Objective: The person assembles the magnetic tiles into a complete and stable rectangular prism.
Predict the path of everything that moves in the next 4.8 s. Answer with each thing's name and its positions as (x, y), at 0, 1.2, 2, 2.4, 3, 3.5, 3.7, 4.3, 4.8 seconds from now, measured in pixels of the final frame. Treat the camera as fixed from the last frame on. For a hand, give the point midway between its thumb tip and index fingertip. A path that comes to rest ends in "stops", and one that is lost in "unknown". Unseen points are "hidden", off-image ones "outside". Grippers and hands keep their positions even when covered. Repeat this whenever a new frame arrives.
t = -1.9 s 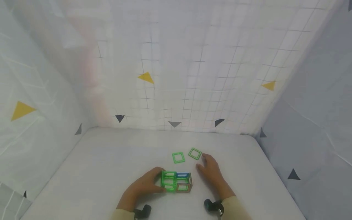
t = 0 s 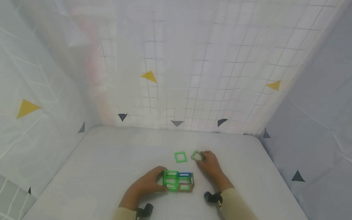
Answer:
green square magnetic tile: (198, 156) (193, 163) (180, 170) (176, 174) (173, 175) stops
right hand: (202, 157) (197, 164) (184, 172) (179, 175) (177, 176) (177, 176) (178, 174) (184, 159) (187, 157)

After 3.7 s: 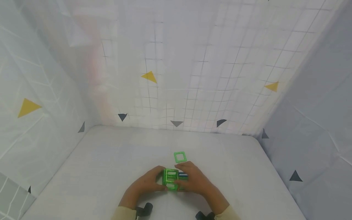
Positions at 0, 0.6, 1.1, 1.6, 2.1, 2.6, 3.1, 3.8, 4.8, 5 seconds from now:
green square magnetic tile: (180, 157) (180, 157) (180, 157) (180, 157) (180, 157) (181, 158) (185, 155) (188, 160) (185, 173) (185, 175)
right hand: (177, 174) (184, 159) (186, 157) (186, 156) (185, 157) (186, 159) (190, 156) (192, 162) (190, 175) (189, 177)

